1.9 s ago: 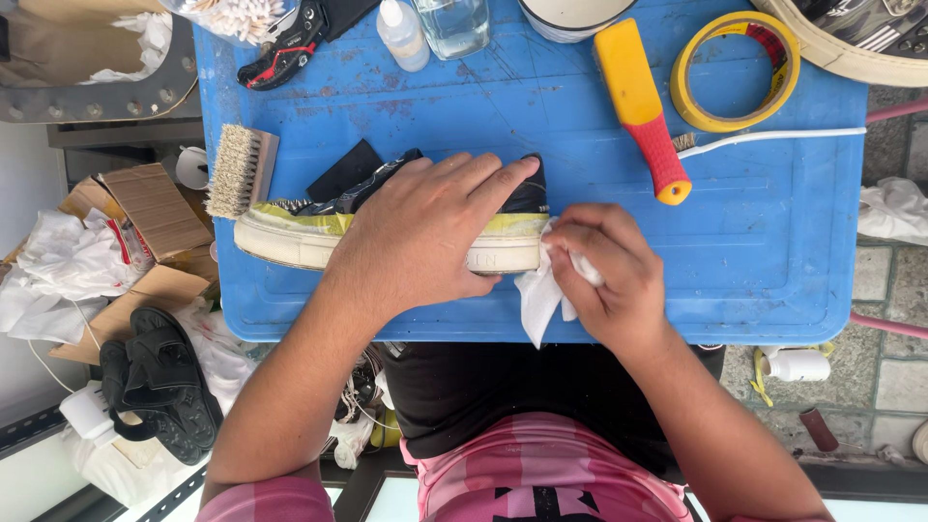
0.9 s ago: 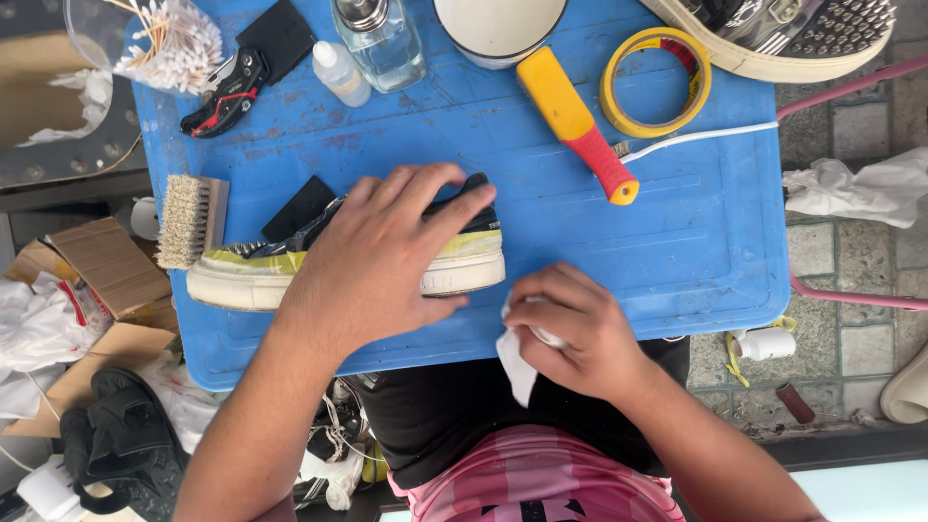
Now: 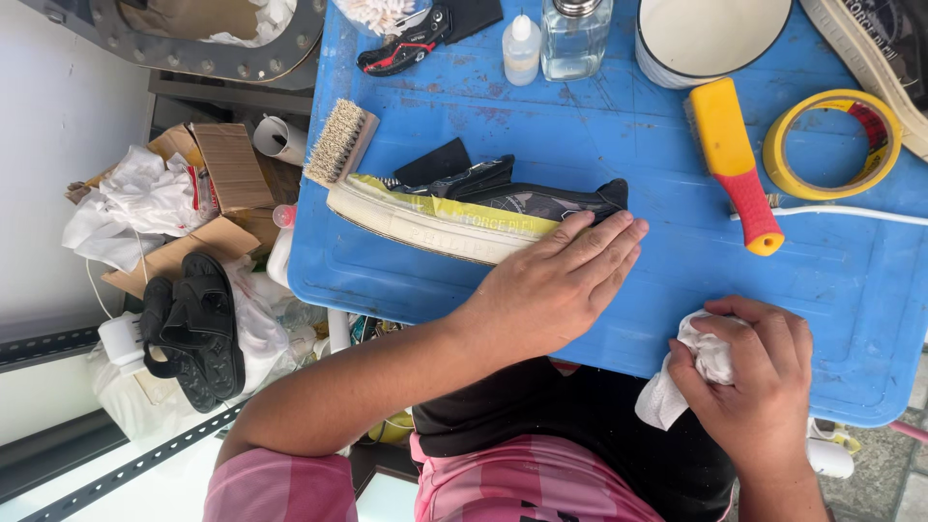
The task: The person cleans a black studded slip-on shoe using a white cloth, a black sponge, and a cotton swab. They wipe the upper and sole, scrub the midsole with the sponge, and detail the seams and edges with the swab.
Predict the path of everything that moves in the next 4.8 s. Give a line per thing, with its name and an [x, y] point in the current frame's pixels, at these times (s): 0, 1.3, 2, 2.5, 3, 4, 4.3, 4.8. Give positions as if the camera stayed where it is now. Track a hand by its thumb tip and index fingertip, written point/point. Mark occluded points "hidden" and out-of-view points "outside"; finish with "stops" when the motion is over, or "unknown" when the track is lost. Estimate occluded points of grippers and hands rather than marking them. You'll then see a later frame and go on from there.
black studded slip-on shoe: [471, 218] [477, 216] [478, 215] [492, 221] [492, 221] [483, 207] stops
white cloth: [684, 370] [654, 336] [641, 338] [658, 333] [663, 337] [628, 327] [620, 322] [613, 328]
black square sponge: [470, 15] [470, 15] [470, 15] [481, 6] outside [636, 256] [628, 273] [630, 282]
left hand: [600, 295]/[627, 253] [587, 309]/[616, 199] [586, 290]/[606, 198] unknown
right hand: [679, 343]/[702, 321] [650, 284]/[657, 271] [635, 295]/[641, 282] [667, 286]/[676, 276] [675, 294]/[691, 288] [643, 274]/[654, 261] [639, 272]/[657, 253] [640, 282]/[656, 266]

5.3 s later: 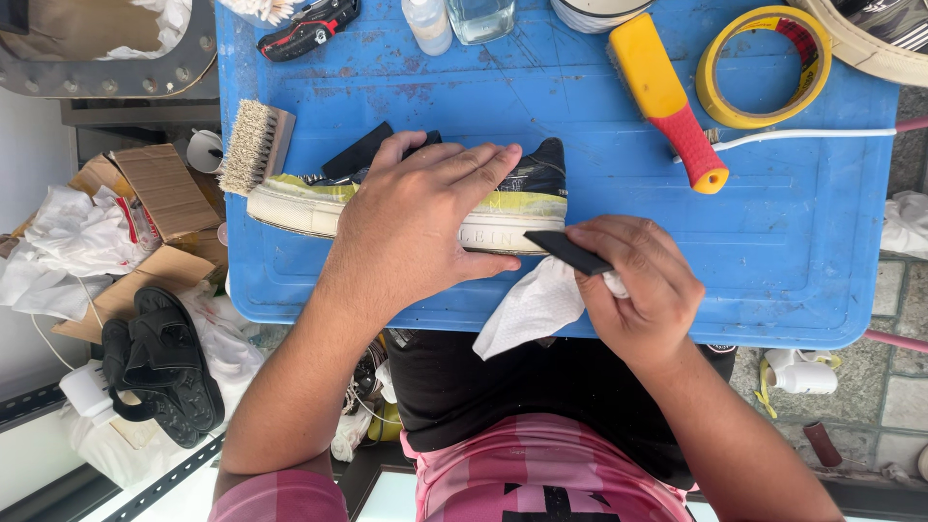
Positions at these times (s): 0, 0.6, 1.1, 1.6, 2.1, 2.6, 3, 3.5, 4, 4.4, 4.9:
black studded slip-on shoe: [409, 203] [410, 201] [413, 199] [417, 199] [406, 200] [415, 203] [430, 230] [426, 230] [425, 231] [428, 227] [419, 222]
white cloth: [536, 304] [529, 306] [528, 305] [522, 311] [567, 338] [575, 351] [578, 345] [567, 338] [573, 348] [568, 355] [646, 319]
black square sponge: [567, 252] [568, 262] [565, 255] [562, 281] [630, 261] [620, 269] [625, 278] [619, 262] [621, 280] [606, 295] [697, 232]
left hand: [511, 274]/[512, 147] [513, 276]/[513, 149] [517, 273]/[515, 147] [515, 271]/[521, 149] [527, 277]/[568, 210] [526, 270]/[532, 145] [543, 261]/[536, 159] [546, 261]/[529, 157] [548, 263]/[527, 160] [554, 256]/[533, 150] [577, 264]/[593, 230]
right hand: [577, 257]/[583, 237] [585, 259]/[581, 237] [591, 263]/[584, 238] [581, 271]/[576, 253] [629, 285]/[647, 246] [621, 293]/[641, 232] [625, 301]/[658, 239] [613, 287]/[657, 230] [615, 295]/[658, 234] [611, 314]/[643, 259] [696, 257]/[741, 209]

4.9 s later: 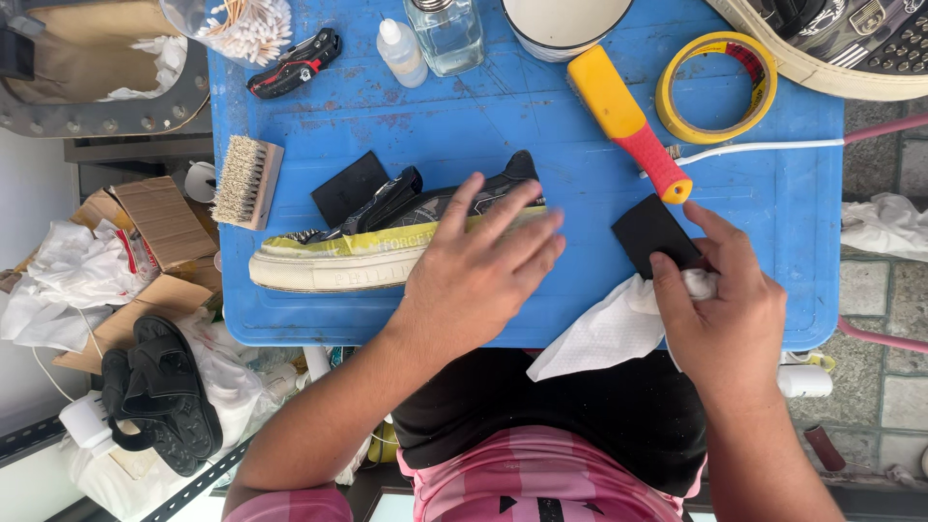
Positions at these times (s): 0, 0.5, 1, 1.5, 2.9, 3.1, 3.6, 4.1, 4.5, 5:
white cloth: [616, 322] [657, 325] [643, 342] [670, 39] [588, 289] [575, 284] [566, 285] [566, 293] [551, 286] [516, 296]
left hand: [545, 272]/[557, 239] [556, 264]/[553, 250] [564, 277]/[537, 262] [471, 245]/[434, 206] [478, 291]/[464, 195] [476, 290]/[464, 193] [473, 286]/[467, 190] [473, 283]/[468, 190] [469, 286]/[461, 194] [468, 283]/[458, 193]
right hand: [658, 260]/[695, 213] [675, 293]/[726, 261] [649, 331]/[657, 317] [701, 57]/[706, 32] [569, 258]/[573, 249] [556, 247]/[560, 239] [556, 246]/[559, 239] [558, 254]/[559, 249] [540, 253]/[543, 246] [509, 272]/[515, 262]

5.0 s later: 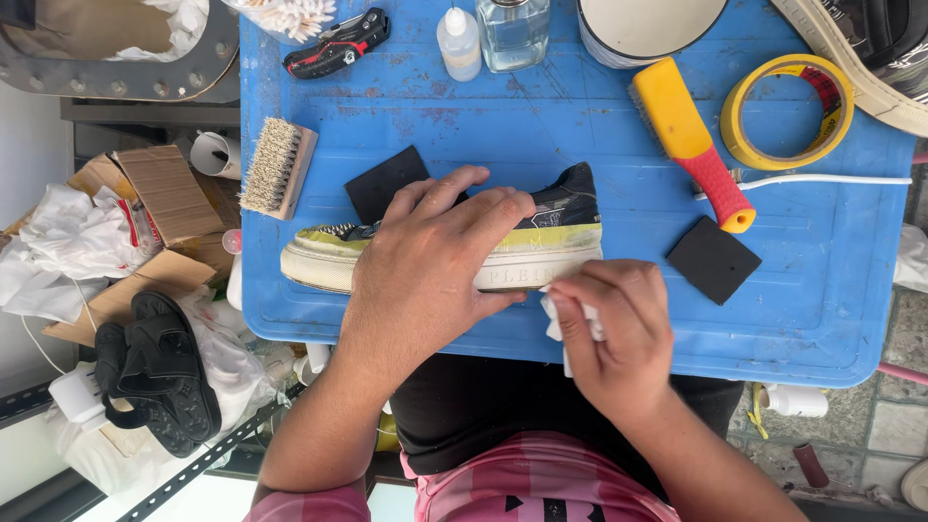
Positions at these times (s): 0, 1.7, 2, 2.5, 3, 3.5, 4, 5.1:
black studded slip-on shoe: [447, 244] [429, 258] [436, 269] [648, 298] [740, 283] [751, 275] [709, 287] [722, 260]
white cloth: [568, 316] outside outside [839, 367] [839, 385] [889, 392] outside [857, 330]
left hand: [517, 298]/[522, 206] [379, 345]/[332, 340] [407, 360]/[361, 353] [678, 404]/[707, 418] [770, 375]/[840, 369] [829, 363]/[877, 332] [870, 323]/[905, 273] [664, 302]/[704, 183]
right hand: [562, 290]/[571, 281] outside outside [845, 350]/[879, 328] [822, 369]/[830, 347] [880, 377]/[907, 370] [921, 343]/outside [819, 320]/[856, 308]

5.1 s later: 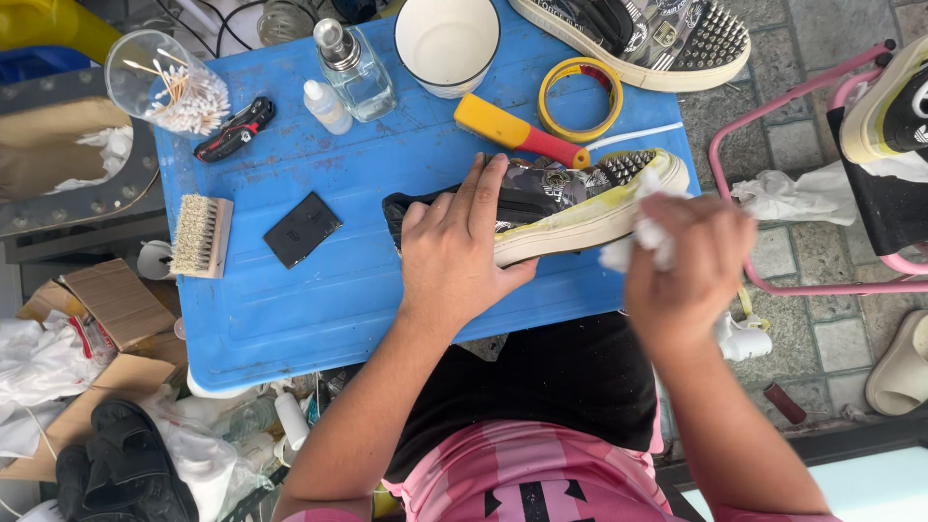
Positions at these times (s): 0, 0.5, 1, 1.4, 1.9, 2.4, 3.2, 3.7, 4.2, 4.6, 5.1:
black studded slip-on shoe: [536, 206] [545, 192] [531, 198] [551, 196] [560, 190] [485, 242] [444, 258] [444, 258] [444, 258] [501, 253] [487, 274]
white cloth: [645, 229] [620, 243] [635, 179] [479, 286] [498, 270] [516, 354] [195, 428] [480, 362] [493, 361] stops
yellow masking tape strip: [566, 216] [566, 216] [566, 216] [566, 216] [566, 216] [566, 216] [566, 216] [566, 216] [566, 216] [519, 202] [460, 238]
left hand: [526, 259]/[495, 151] [490, 212]/[494, 152] [490, 202]/[491, 169] [488, 205]/[493, 181] [484, 206]/[478, 183] [441, 267]/[440, 260] [213, 439]/[196, 412] [478, 380]/[454, 356] [456, 313]/[442, 307] [496, 197]/[526, 188] [466, 233]/[471, 226]
right hand: [626, 233]/[631, 211] [644, 224]/[663, 211] [592, 214]/[636, 188] [474, 313]/[467, 288] [490, 310]/[479, 281] [531, 380]/[547, 327] [418, 366]/[404, 335] [579, 239]/[594, 225] [619, 221]/[629, 220] [575, 266]/[608, 219] [569, 289]/[608, 220]

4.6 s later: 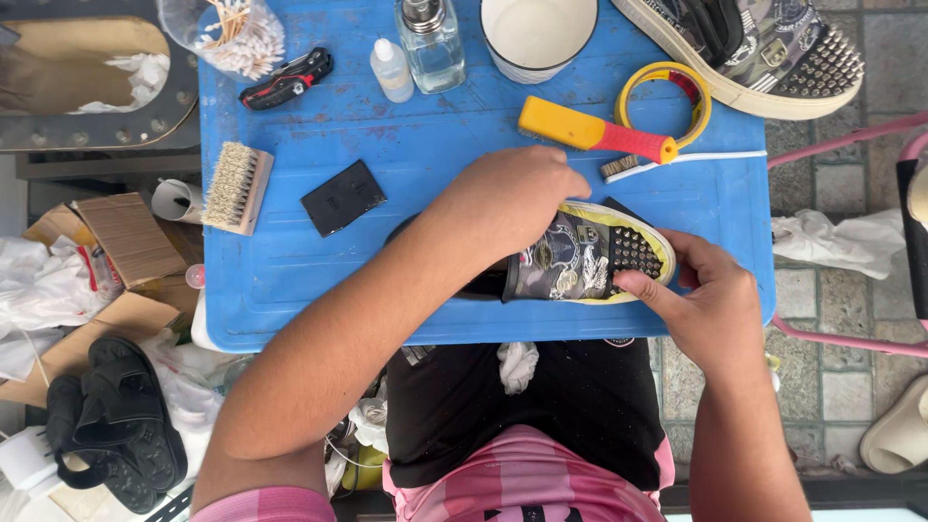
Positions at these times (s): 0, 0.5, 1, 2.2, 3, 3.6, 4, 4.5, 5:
black studded slip-on shoe: [544, 258] [530, 279] [527, 282] [524, 281] [472, 258] [512, 223] [462, 225] [480, 242] [458, 227]
yellow masking tape strip: [587, 213] [546, 248] [395, 279] [387, 249] [412, 268] [333, 317] [314, 321] [365, 298] [436, 309]
left hand: [549, 200]/[581, 194] [520, 236]/[527, 230] [319, 268]/[327, 264] [396, 255]/[363, 260] [326, 248]/[340, 269] [246, 355]/[216, 320] [191, 348]/[213, 338] [365, 310]/[319, 303] [432, 399]/[418, 399]
right hand: [617, 281]/[656, 236] [606, 303]/[658, 238] [612, 312]/[671, 254] [609, 329]/[649, 257] [459, 288]/[464, 270] [490, 178]/[509, 182] [489, 273]/[454, 186] [490, 289]/[482, 235] [462, 265]/[474, 230]

